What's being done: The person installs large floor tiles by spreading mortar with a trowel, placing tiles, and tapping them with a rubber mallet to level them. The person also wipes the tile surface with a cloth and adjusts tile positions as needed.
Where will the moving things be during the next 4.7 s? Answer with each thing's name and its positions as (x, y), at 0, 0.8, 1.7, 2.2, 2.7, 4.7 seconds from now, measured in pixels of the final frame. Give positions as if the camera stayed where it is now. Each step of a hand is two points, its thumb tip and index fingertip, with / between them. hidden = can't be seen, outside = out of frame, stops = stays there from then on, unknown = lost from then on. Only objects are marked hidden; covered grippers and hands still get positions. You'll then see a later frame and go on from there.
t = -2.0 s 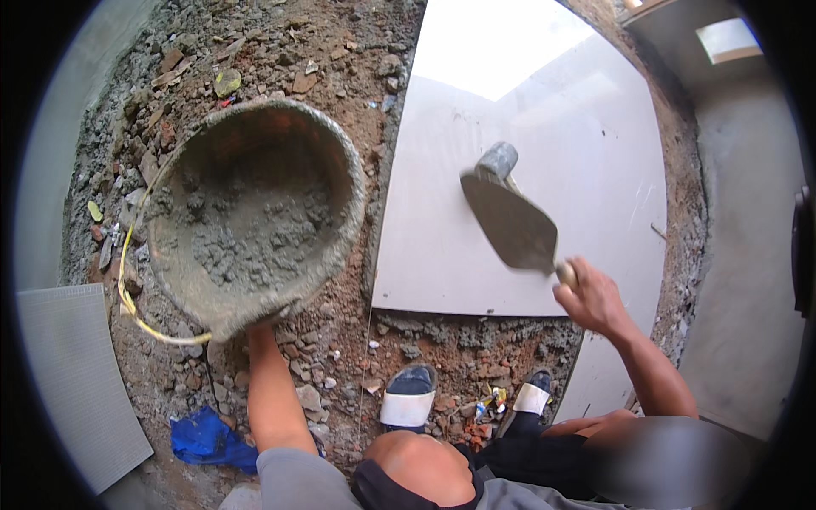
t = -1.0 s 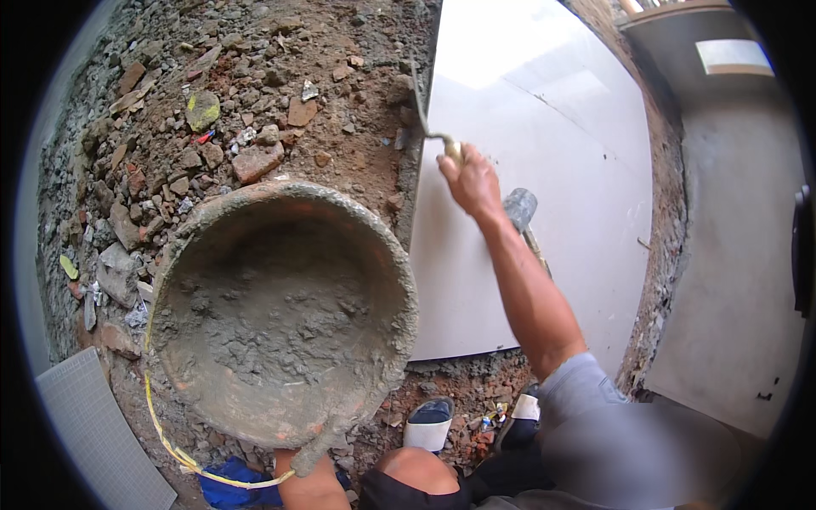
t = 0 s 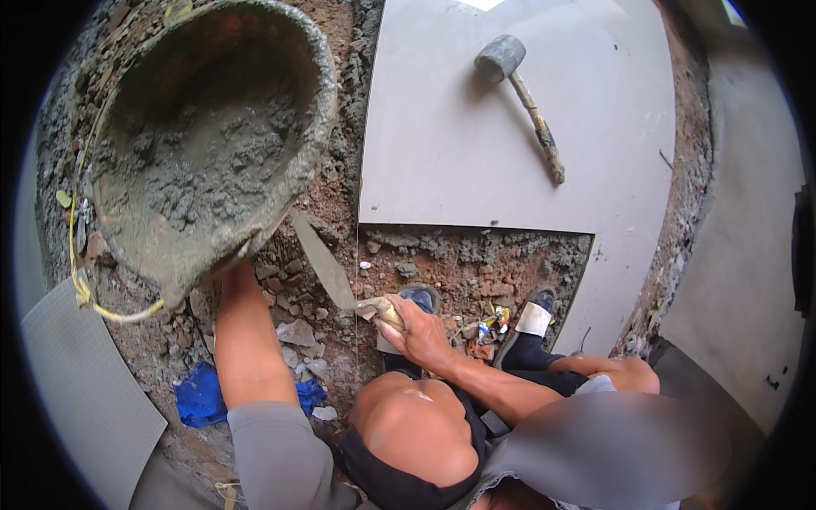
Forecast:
steel trowel with wooden handle: (334, 274) (517, 303) stops
left hand: (214, 209)/(198, 206) (231, 298)/(225, 294) (567, 261)/(558, 256) (583, 198)/(585, 164) (609, 208)/(606, 175) unknown
right hand: (382, 323)/(390, 294) (562, 324)/(569, 310) (587, 308)/(587, 262) (594, 291)/(605, 290) (584, 287)/(598, 279) (730, 330)/(775, 305)

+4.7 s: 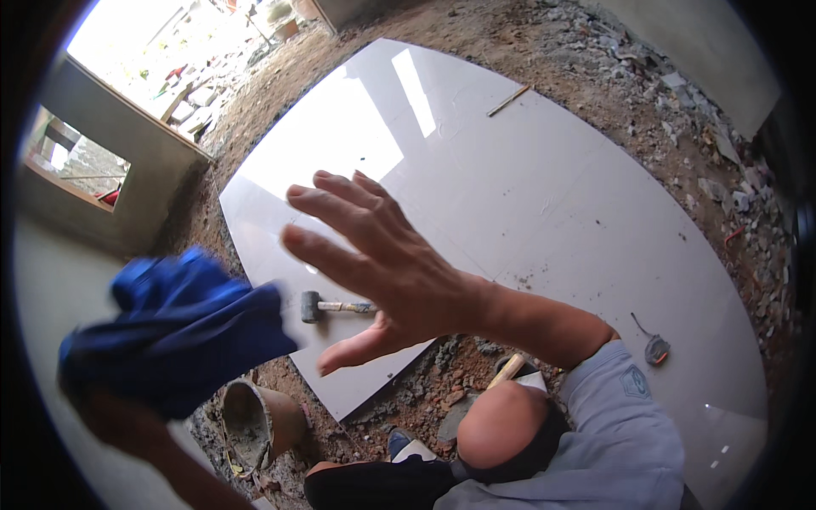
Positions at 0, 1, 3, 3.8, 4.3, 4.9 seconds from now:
blue cloth: (179, 331) (468, 230) (391, 174) (589, 248) (622, 241) (592, 248)
left hand: (79, 359)/(70, 337) (380, 256)/(352, 253) (327, 339)/(308, 331) (315, 341)/(301, 334) (457, 298)/(444, 273) (480, 301)/(468, 279)
right hand: (328, 364)/(286, 235) (477, 274)/(456, 264) (360, 169)/(356, 156) (614, 259)/(599, 250) (635, 226)/(629, 208) (581, 258)/(577, 241)

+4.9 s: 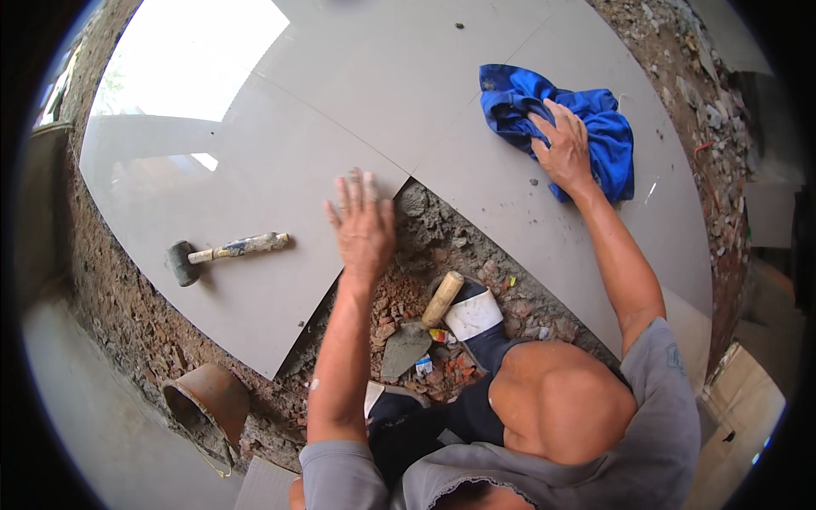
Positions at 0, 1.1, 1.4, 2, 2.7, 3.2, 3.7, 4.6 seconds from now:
left hand: (394, 202)/(372, 171) (386, 157)/(366, 129) (404, 170)/(389, 136) (338, 257)/(321, 234) (356, 254)/(327, 230) (363, 258)/(332, 232) (370, 263)/(342, 233) outside
right hand: (538, 139)/(534, 114) (543, 152)/(545, 126) (543, 153)/(544, 126) (493, 196)/(495, 168) (471, 190)/(481, 189) (471, 190)/(483, 190) (482, 203)/(490, 195) outside/(622, 490)

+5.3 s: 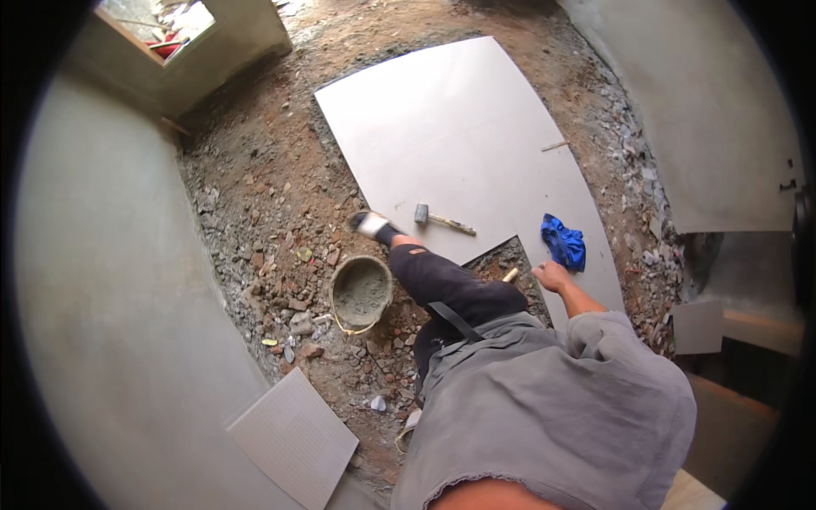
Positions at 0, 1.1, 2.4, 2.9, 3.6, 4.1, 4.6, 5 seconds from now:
left hand: (415, 442)/(416, 442) (185, 299)/(188, 306) (188, 103)/(185, 111) (221, 77)/(223, 81) (219, 70)/(222, 74) (210, 86)/(209, 93) (224, 77)/(224, 83) (219, 104)/(218, 104)
right hand: (532, 271)/(538, 272) (361, 194)/(371, 204) (255, 237)/(257, 249) (236, 241)/(236, 248) (230, 235)/(230, 241) (226, 225)/(229, 236) (235, 220)/(240, 231) (336, 214)/(338, 225)

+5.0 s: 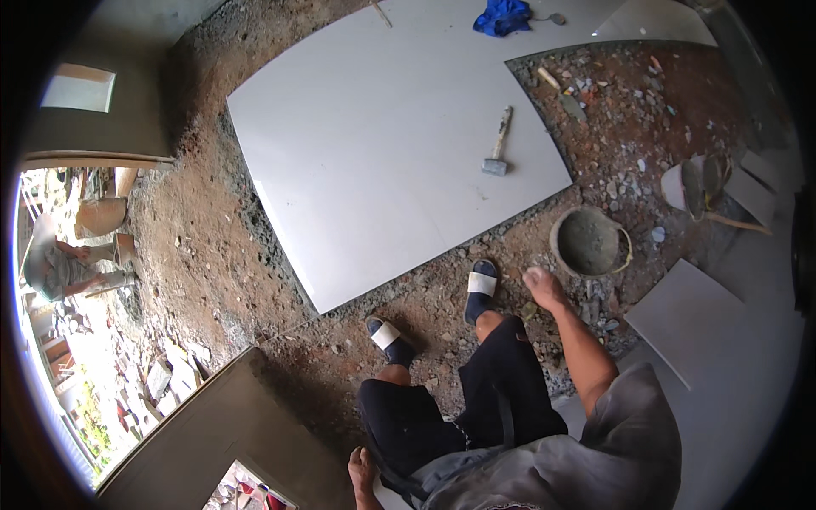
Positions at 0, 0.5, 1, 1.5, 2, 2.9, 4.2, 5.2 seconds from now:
rubber mallet: (498, 149) (495, 153) (490, 178) (477, 191) (315, 248) (269, 264) (264, 257) (252, 260)
left hand: (362, 449)/(357, 447) (338, 341)/(323, 340) (318, 297)/(304, 306) (315, 294)/(309, 295) (311, 282)/(292, 282) stops
right hand: (525, 276)/(530, 273) (494, 173)/(508, 155) (504, 171)/(496, 158) (495, 192)/(493, 185) (331, 237)/(332, 231) (272, 251)/(275, 248) (274, 248)/(275, 242) (260, 254)/(258, 248)

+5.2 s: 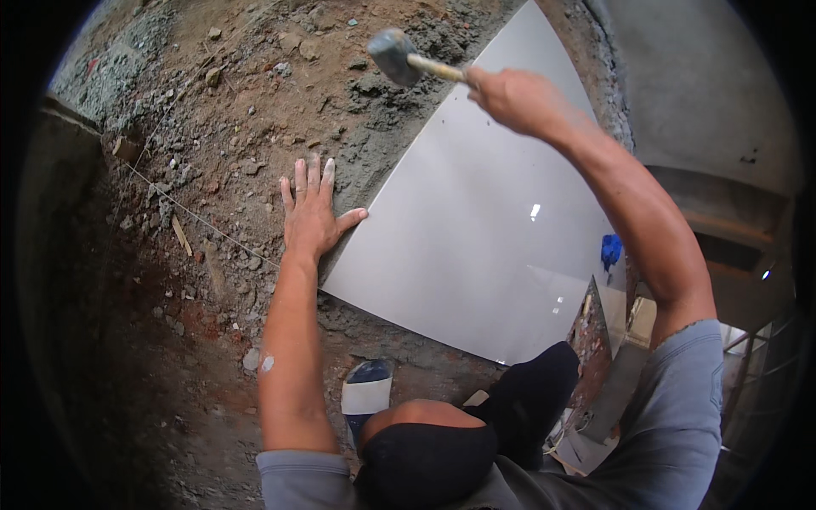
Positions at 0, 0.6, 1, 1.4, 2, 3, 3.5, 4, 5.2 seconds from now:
rubber mallet: (425, 65) (422, 62) (486, 301) (506, 343) (485, 351) (493, 345) (494, 342) (495, 328) (511, 333)
left hand: (364, 215)/(326, 162) (362, 215)/(323, 162) (345, 218)/(309, 163) (384, 186)/(383, 149) (497, 102)/(487, 69) (485, 80)/(469, 53) (479, 77)/(468, 50) (495, 251)/(502, 226) (556, 219)/(557, 194)
right hand: (467, 98)/(469, 89) (482, 112)/(486, 99) (519, 335)/(521, 323) (519, 376)/(523, 370) (496, 382)/(500, 378) (503, 379)/(508, 378) (503, 375)/(508, 377) (506, 365)/(513, 365) (516, 354)/(522, 354)

